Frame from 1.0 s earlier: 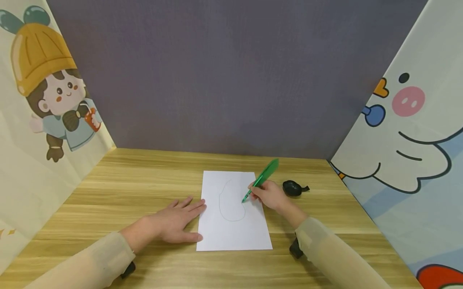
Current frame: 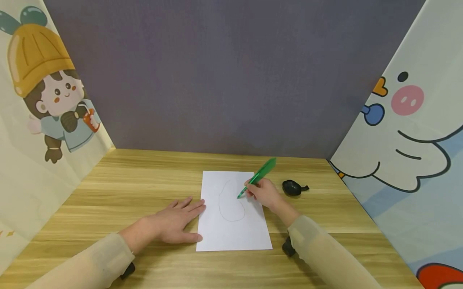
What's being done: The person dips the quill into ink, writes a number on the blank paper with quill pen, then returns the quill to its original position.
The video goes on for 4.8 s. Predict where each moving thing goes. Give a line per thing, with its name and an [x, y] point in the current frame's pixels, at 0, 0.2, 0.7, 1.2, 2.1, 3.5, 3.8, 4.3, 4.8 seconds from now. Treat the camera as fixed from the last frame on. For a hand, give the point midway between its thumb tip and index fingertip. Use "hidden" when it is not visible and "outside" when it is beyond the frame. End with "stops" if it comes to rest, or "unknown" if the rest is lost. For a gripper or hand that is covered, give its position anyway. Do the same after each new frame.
green feather quill pen: [258, 177] [257, 176] [253, 176] [248, 176] [241, 177] [240, 179] [248, 175] [265, 176] [279, 176]
right hand: [249, 187] [247, 186] [244, 185] [239, 185] [233, 188] [230, 189] [238, 184] [254, 185] [267, 185]

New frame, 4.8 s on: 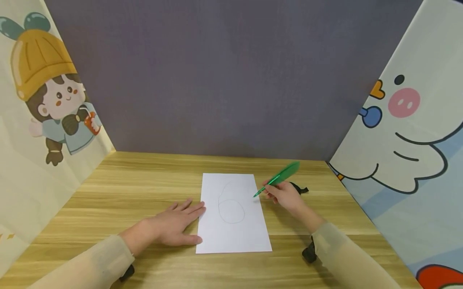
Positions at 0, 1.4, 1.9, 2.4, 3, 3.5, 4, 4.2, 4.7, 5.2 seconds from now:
green feather quill pen: [278, 178] [305, 176] [309, 176] [304, 182] [297, 190] [302, 192] [308, 195] [311, 197] [313, 204] [314, 208]
right hand: [267, 187] [293, 182] [295, 181] [295, 181] [298, 176] [303, 180] [311, 186] [313, 187] [315, 196] [314, 203]

